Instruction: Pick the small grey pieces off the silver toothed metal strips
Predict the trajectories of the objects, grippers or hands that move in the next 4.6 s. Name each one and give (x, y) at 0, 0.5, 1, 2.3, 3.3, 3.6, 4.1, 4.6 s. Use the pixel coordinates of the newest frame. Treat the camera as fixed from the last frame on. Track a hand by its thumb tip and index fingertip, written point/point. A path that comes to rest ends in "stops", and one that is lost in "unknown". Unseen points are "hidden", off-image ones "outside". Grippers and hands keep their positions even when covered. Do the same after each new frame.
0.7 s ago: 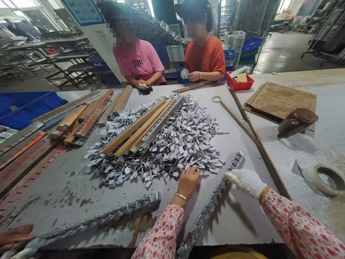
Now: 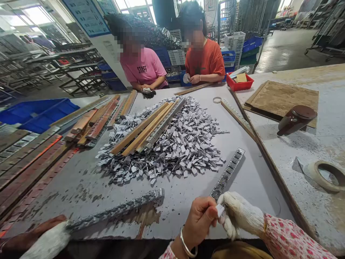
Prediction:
silver toothed metal strip: (220, 187) (220, 187) (221, 181) (212, 203) (212, 203) (223, 180) stops
small grey piece: (220, 211) (222, 198) hidden hidden hidden hidden hidden hidden
small grey piece: hidden hidden hidden (200, 187) (219, 197) hidden hidden hidden
left hand: (214, 206)/(212, 220) (219, 198)/(218, 206) (219, 210)/(217, 188) (199, 187)/(199, 184) (217, 197)/(218, 209) (219, 208)/(218, 188) (219, 209)/(218, 187) (217, 206)/(217, 187)
right hand: (221, 194)/(221, 213) (226, 181)/(225, 199) (225, 167)/(233, 172) (205, 189)/(206, 188) (224, 185)/(226, 201) (234, 162)/(239, 168) (230, 164)/(237, 166) (228, 165)/(235, 168)

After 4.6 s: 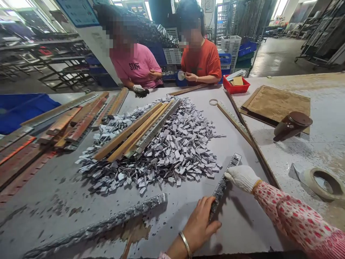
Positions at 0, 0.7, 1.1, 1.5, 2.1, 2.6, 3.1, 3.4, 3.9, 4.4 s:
silver toothed metal strip: (219, 193) (225, 236) (225, 236) (225, 236) (229, 195) (222, 190) (220, 205) (245, 216) stops
small grey piece: hidden (202, 181) (210, 216) (216, 227) hidden hidden hidden hidden hidden hidden
small grey piece: hidden hidden hidden hidden hidden hidden hidden (205, 183) (215, 219) (218, 211)
left hand: (214, 220)/(214, 198) (199, 181)/(198, 183) (209, 218)/(206, 225) (217, 234)/(210, 241) (222, 217)/(218, 196) (219, 223)/(218, 198) (209, 173)/(209, 172) (203, 186)/(201, 183) (216, 221)/(212, 231) (216, 214)/(210, 229)
right hand: (225, 173)/(232, 176) (211, 191)/(209, 189) (210, 216)/(218, 220) unknown

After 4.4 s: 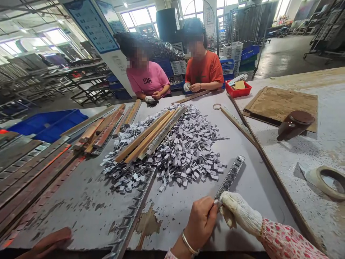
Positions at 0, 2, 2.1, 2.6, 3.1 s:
silver toothed metal strip: (224, 186) (224, 186) (224, 186) (224, 186) (233, 179)
small grey piece: hidden (223, 191) (225, 200) (228, 206) hidden
left hand: (216, 205)/(211, 218) (222, 192)/(220, 203) (223, 198)/(220, 210) (226, 207)/(220, 223) (230, 200)/(229, 198)
right hand: (221, 196)/(221, 213) (225, 178)/(227, 193) (226, 182)/(225, 199) (232, 194)/(234, 212) (241, 165)/(239, 178)

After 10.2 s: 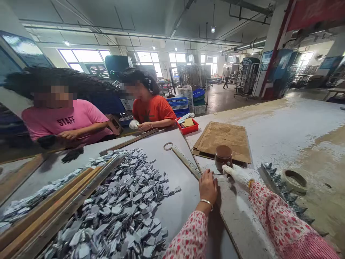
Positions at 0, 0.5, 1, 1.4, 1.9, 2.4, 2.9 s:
short silver toothed strip on wood: (192, 167) (189, 169) (187, 165) (187, 166) (190, 171) (181, 197) outside
left hand: (214, 179)/(213, 172) (203, 189)/(201, 176) (195, 185)/(197, 169) (193, 172)/(197, 169) (191, 175)/(194, 174) (176, 188)/(181, 183) outside
right hand: (222, 165)/(223, 170) (239, 178)/(239, 178) (226, 216)/(225, 205) (225, 217)/(224, 206) (225, 213)/(224, 204) (225, 216)/(224, 207) outside

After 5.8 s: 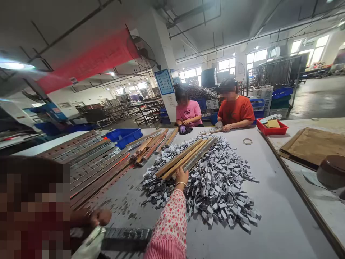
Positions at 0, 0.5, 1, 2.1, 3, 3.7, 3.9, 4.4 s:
silver toothed metal strip: (197, 157) (205, 160) (263, 254) (271, 230) (266, 238) (263, 233) (264, 235) (266, 237)
left hand: (186, 170)/(183, 167) (194, 182)/(191, 181) unknown

